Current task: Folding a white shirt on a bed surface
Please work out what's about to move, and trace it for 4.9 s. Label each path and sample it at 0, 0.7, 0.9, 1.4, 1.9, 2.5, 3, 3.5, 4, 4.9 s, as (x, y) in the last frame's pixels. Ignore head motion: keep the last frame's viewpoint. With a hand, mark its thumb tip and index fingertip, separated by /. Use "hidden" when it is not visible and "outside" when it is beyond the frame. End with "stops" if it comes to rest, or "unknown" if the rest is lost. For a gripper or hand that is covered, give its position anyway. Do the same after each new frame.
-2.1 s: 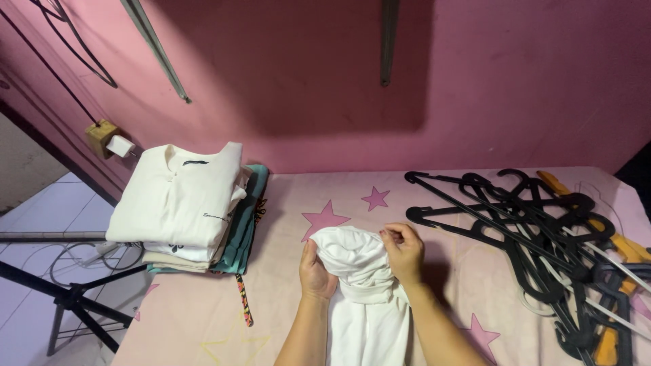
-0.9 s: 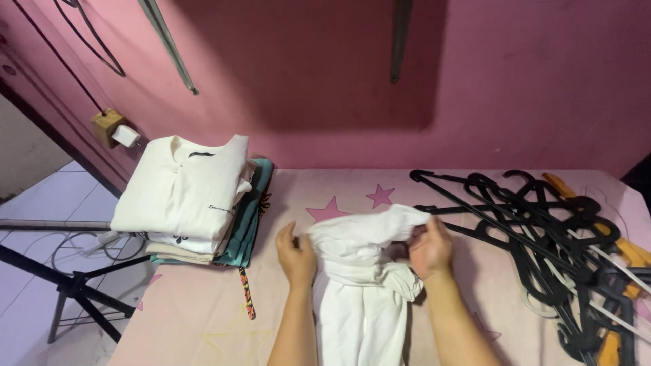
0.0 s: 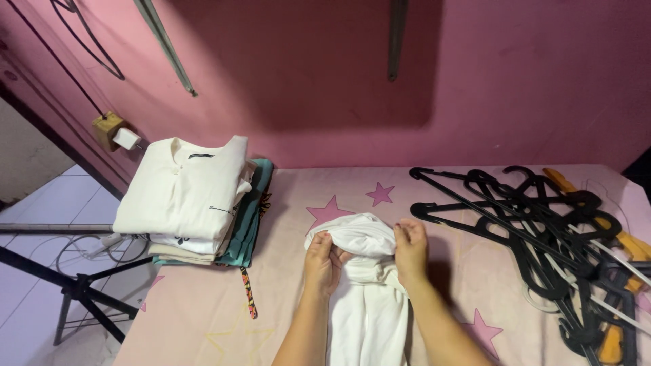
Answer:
left hand: (326, 234)/(329, 236) (333, 240)/(326, 233) (332, 243)/(331, 242) (334, 240)/(337, 236) (344, 245)/(344, 241) (336, 238)/(337, 238) (354, 246)/(354, 250) (331, 234)/(340, 237) (315, 243)/(313, 238) (315, 232)/(321, 233)
right hand: (398, 223)/(403, 221) (380, 238)/(379, 243) (406, 229)/(403, 230) (395, 231)/(393, 233) (367, 247)/(373, 247) (362, 251)/(363, 245) (390, 228)/(384, 232) (360, 252)/(361, 247) (422, 223)/(420, 220) (373, 243)/(369, 244)

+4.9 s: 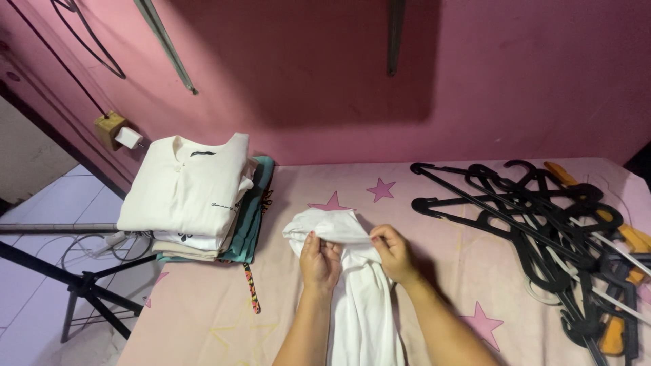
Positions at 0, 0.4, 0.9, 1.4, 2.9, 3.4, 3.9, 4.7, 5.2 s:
white long-sleeved shirt: (358, 280) (354, 284) (356, 282) (356, 279) (363, 272) (348, 269) (340, 217) (359, 221) (360, 220)
left hand: (316, 228)/(322, 229) (333, 234)/(336, 241) (370, 252)/(364, 247) (337, 231)/(344, 232) (323, 235)/(309, 229) (292, 220)/(294, 215) (264, 239)/(263, 242) (357, 259)/(355, 232) (373, 256)/(362, 240)
right hand: (374, 238)/(370, 239) (350, 252)/(355, 247) (387, 225)/(384, 228) (365, 242)/(368, 241) (384, 237)/(383, 229) (362, 301)/(367, 278) (389, 162)/(382, 163) (388, 240)/(382, 237) (407, 244)/(400, 230)

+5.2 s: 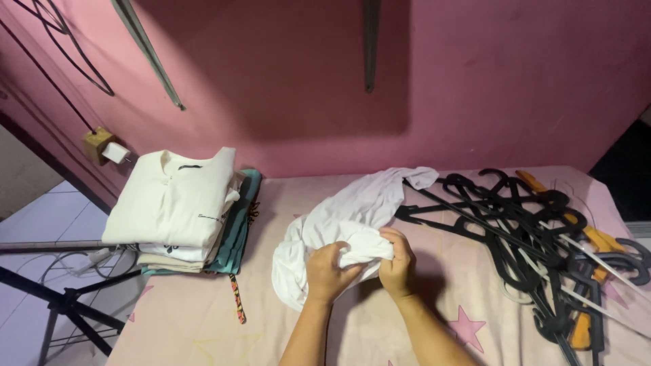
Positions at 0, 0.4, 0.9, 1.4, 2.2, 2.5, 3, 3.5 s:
white long-sleeved shirt: (344, 229) (344, 232) (347, 234) (345, 240) (350, 236) (352, 242) stops
left hand: (357, 264)/(346, 248) (329, 258)/(333, 245) (353, 268)/(353, 265) (324, 246)/(330, 235) (365, 262)/(355, 248) (322, 246)/(329, 250) (318, 247)/(324, 249) (317, 246)/(321, 248)
right hand: (388, 250)/(381, 237) (372, 254)/(369, 251) (368, 260)/(364, 250) (364, 249)/(367, 243) (404, 234)/(397, 234) (394, 232)/(393, 233) (347, 269)/(350, 271) (354, 264)/(357, 260)

